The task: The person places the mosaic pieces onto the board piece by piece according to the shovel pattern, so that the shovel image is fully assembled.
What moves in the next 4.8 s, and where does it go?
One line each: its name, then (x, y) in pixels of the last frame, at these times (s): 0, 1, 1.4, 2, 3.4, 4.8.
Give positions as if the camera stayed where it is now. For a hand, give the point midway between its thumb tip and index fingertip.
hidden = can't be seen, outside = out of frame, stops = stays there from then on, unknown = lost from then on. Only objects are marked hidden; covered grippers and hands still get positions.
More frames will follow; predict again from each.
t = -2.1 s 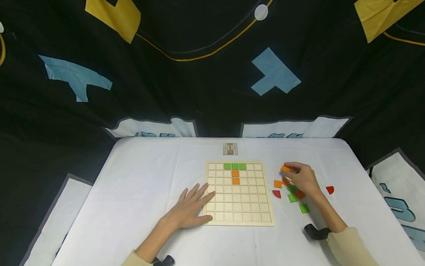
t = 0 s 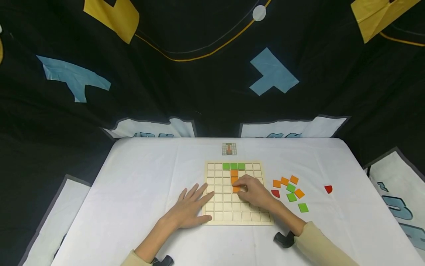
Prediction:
orange square tile: (294, 180) (294, 180) (294, 180) (294, 180) (295, 180) (258, 181)
right hand: (230, 188) (229, 188) (246, 181) (276, 175) (289, 179) (253, 181)

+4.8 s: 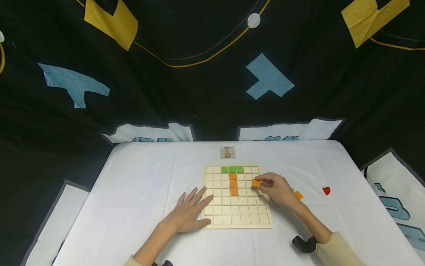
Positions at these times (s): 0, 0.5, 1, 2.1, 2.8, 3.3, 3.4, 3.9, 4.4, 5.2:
orange square tile: (256, 183) (242, 195) (239, 200) (235, 201) stops
orange square tile: (283, 183) (283, 183) (283, 183) (283, 183) (283, 183) (283, 183) (283, 182) (283, 182) (279, 180) (247, 196)
right hand: (252, 183) (236, 194) (234, 199) (230, 200) (259, 183) (276, 181) (276, 182) (276, 182) (272, 181) (240, 195)

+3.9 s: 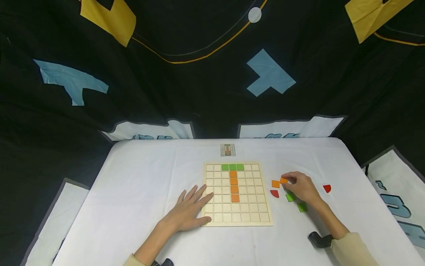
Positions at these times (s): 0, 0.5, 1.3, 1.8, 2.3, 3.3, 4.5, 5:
orange square tile: (284, 180) (279, 178) (248, 194) (244, 197) stops
right hand: (277, 180) (272, 179) (240, 193) (238, 197) (237, 198) (262, 184) (270, 184) (269, 183)

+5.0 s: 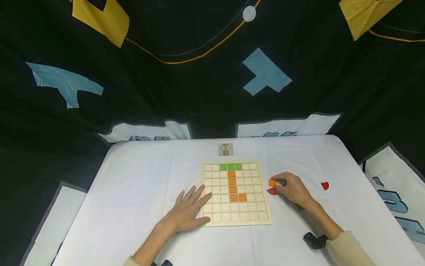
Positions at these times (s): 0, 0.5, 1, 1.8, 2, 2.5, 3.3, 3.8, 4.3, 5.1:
orange square tile: (272, 183) (262, 182) (240, 189) (227, 198) stops
right hand: (267, 182) (257, 181) (236, 188) (223, 198) (222, 198) (220, 197) (222, 196) (253, 186) (281, 185) (289, 191)

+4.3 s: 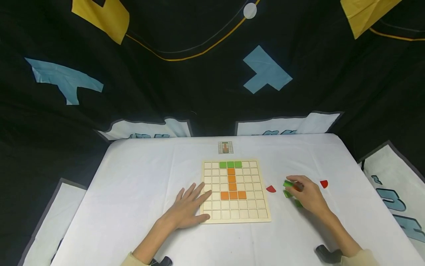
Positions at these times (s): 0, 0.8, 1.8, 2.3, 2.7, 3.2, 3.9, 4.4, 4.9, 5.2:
orange square tile: (296, 189) (296, 189) (257, 190) (238, 202) (235, 204) stops
right hand: (281, 183) (289, 189) (251, 190) (233, 201) (230, 203) (227, 203) (228, 204) (228, 203) (250, 188) (271, 182)

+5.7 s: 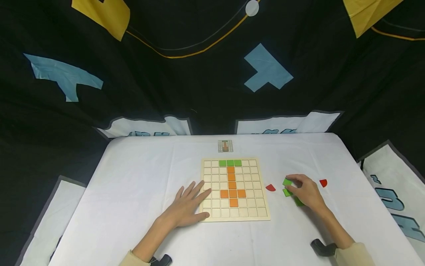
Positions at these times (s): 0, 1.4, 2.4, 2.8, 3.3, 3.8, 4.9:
green square tile: (287, 183) (260, 190) (245, 203) stops
right hand: (281, 182) (254, 189) (238, 202) (237, 202) (237, 202) (258, 193) (283, 193)

